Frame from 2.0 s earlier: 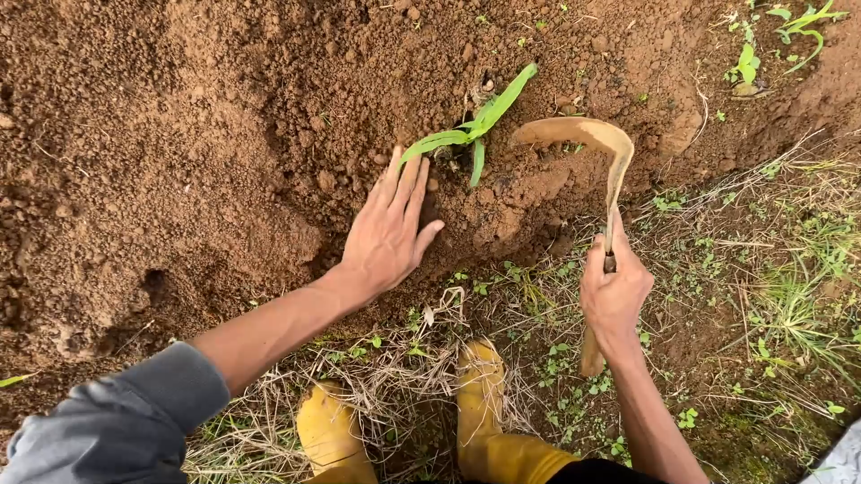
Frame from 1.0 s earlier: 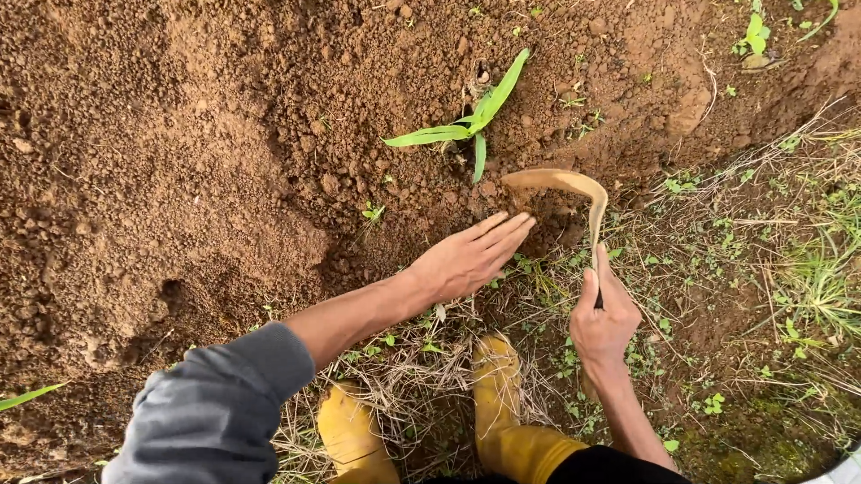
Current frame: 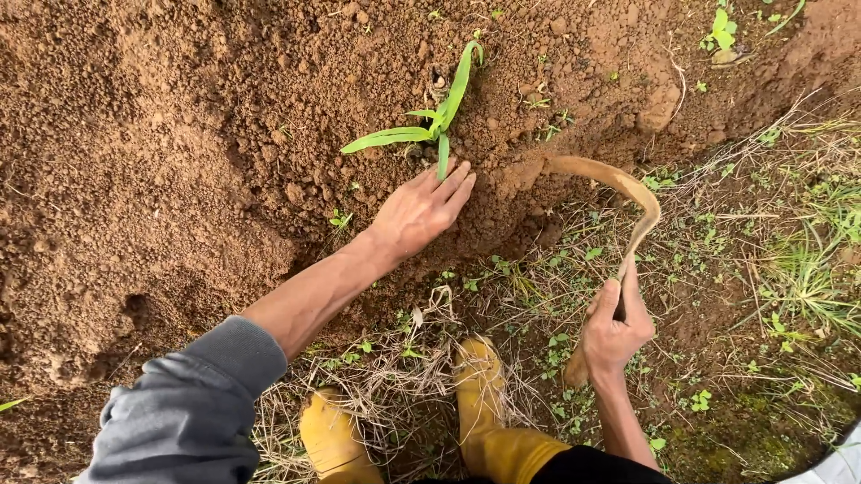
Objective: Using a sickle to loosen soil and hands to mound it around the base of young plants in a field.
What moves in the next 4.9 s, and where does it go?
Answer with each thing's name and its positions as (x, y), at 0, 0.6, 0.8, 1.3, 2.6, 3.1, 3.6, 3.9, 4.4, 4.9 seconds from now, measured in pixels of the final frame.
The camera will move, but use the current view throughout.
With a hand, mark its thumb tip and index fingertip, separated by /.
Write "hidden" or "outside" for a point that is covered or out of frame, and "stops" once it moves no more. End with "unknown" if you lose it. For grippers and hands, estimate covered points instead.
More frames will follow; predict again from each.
curved sickle with wooden handle: (631, 249) (564, 222) (587, 212) (598, 205) (617, 196) (517, 10) outside outside outside outside
left hand: (445, 195)/(473, 177) (488, 252)/(518, 224) (502, 251)/(520, 213) (511, 242)/(499, 172) (274, 75)/(242, 23) (277, 149)/(270, 95) (203, 8)/outside (324, 24)/outside (379, 25)/outside (350, 3)/outside
right hand: (615, 281)/(627, 257) (558, 249)/(568, 227) (574, 248)/(580, 223) (587, 237)/(596, 207) (607, 226)/(606, 197) outside (395, 7)/outside outside (540, 16)/(548, 31) outside

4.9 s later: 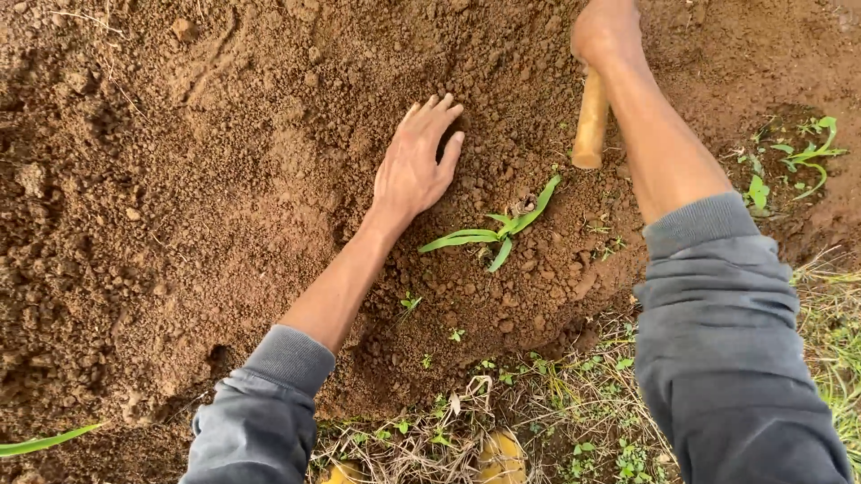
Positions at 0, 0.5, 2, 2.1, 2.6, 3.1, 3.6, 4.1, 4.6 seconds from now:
curved sickle with wooden handle: (596, 83) (634, 102) (611, 160) (659, 165) (684, 313) (674, 320) (704, 353) (689, 324) (625, 271)
left hand: (464, 135)/(460, 105) (461, 134)/(449, 85) (463, 160)/(459, 121) (484, 164)/(488, 129) (434, 322)/(390, 301) (413, 396)/(416, 361) (487, 377)/(497, 332) (560, 337)/(576, 301) (586, 323)/(594, 273)
right hand: (583, 47)/(583, 41) (632, 116)/(630, 127) (610, 174)/(616, 181) (655, 176)/(656, 184) (681, 319)/(664, 327) (669, 325)/(650, 329) (678, 365)/(664, 361) (670, 328)/(654, 323) (619, 279)/(617, 274)

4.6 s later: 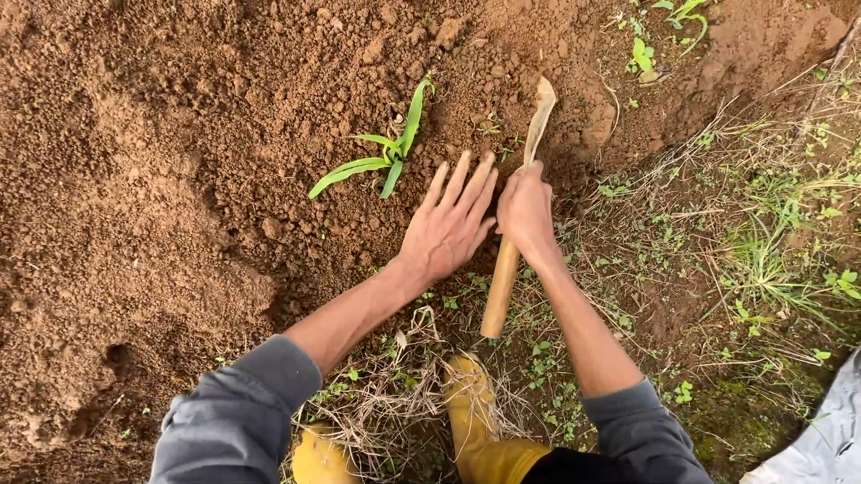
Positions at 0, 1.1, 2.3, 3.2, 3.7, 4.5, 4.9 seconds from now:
curved sickle with wooden handle: (527, 168) (599, 182) (571, 106) (579, 142) (527, 214) (527, 217) (517, 166)
left hand: (495, 228)/(492, 176) (472, 183)/(487, 152) (486, 185)/(474, 137) (444, 221)/(456, 183) (461, 250)/(454, 194) (453, 247)/(439, 189) (322, 181)/(290, 139)
right hand: (521, 177)/(523, 174) (587, 195)/(578, 196) (561, 115)/(554, 117) (570, 163)/(564, 155) (516, 235)/(515, 228) (519, 238)/(513, 234) (512, 187)/(508, 183)

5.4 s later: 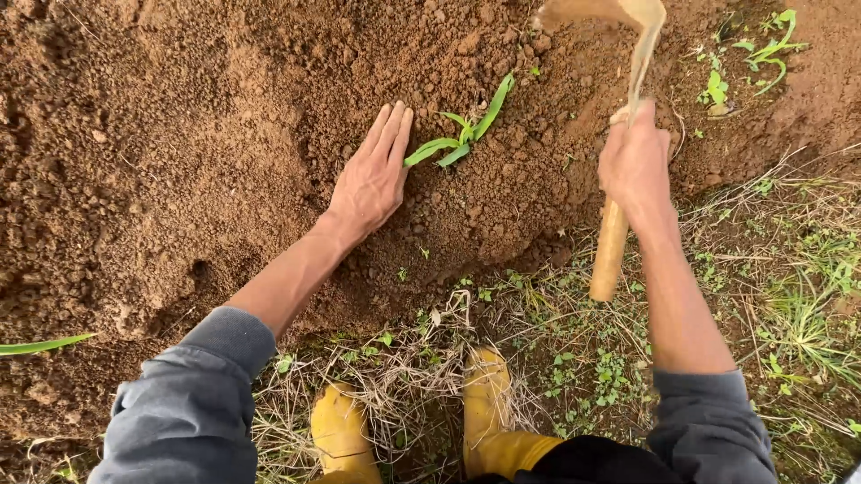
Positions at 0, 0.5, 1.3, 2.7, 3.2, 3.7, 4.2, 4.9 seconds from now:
curved sickle with wooden handle: (632, 110) (564, 88) (596, 122) (610, 202) (656, 209) (651, 213) (568, 221) (647, 235)
left hand: (403, 160)/(409, 113) (425, 186)/(427, 143) (477, 75)/(484, 43) (514, 48)/(523, 44) (566, 129)/(567, 138) (462, 247)/(437, 210) (483, 203)/(438, 155) (537, 222)/(515, 160)
right hand: (619, 121)/(612, 123) (566, 109)/(570, 105) (583, 138)/(582, 139) (598, 212)/(587, 216) (641, 224)/(626, 221) (636, 226)/(623, 218) (571, 236)/(572, 215) (631, 251)/(624, 235)

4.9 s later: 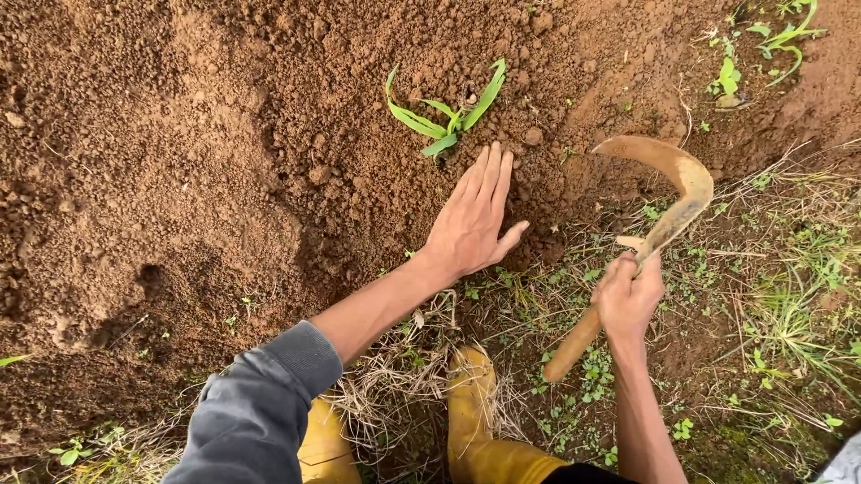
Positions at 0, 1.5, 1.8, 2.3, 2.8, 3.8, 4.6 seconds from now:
curved sickle with wooden handle: (648, 245) (643, 257) (641, 253) (647, 252) (653, 258) (651, 247) (630, 256)
left hand: (532, 229)/(510, 159) (551, 174)/(545, 122) (582, 105)/(525, 45) (561, 93)/(585, 53) (414, 122)/(424, 72) (486, 175)/(484, 48) (473, 209)/(400, 115)
right hand: (630, 260)/(623, 243) (621, 270)/(611, 258) (618, 266)/(610, 262) (627, 263)/(618, 253) (632, 267)/(626, 265) (622, 254)/(616, 241) (603, 267)/(604, 242)

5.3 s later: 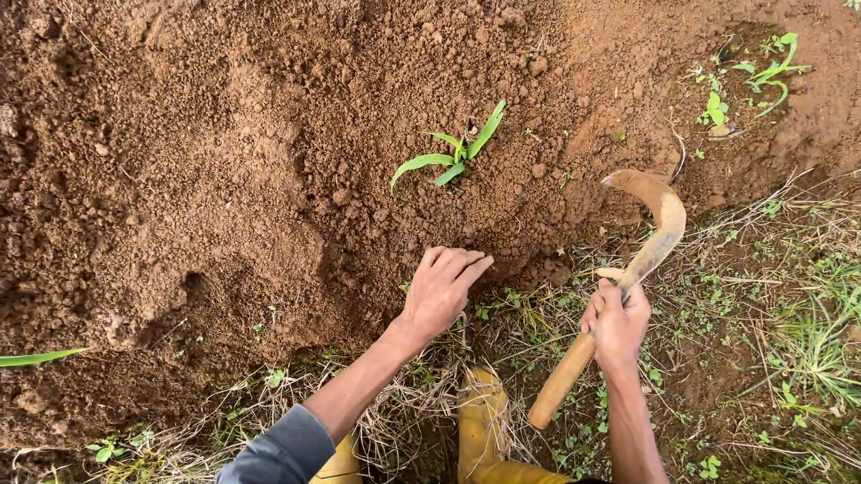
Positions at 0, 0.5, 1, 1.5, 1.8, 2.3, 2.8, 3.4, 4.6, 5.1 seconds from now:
curved sickle with wooden handle: (632, 276) (563, 257) (597, 258) (314, 316) (378, 279) (371, 232) (339, 230) (357, 313) (501, 253) (512, 258)
left hand: (471, 267)/(484, 255) (483, 241)/(416, 200) (281, 136)/(265, 104) (125, 119)/(127, 102) (229, 188)/(213, 147) (221, 181)/(225, 143) (175, 182)/(185, 139) (171, 176)/(193, 138) (383, 190)/(341, 143) (315, 136)/(265, 89)
right hand: (604, 285)/(598, 278) (558, 271)/(551, 269) (590, 282)/(566, 275) (323, 322)/(338, 316) (373, 289)/(378, 277) (366, 231)/(368, 263) (342, 229)/(350, 265) (354, 325)/(370, 321) (504, 264)/(496, 303) (510, 273)/(504, 303)

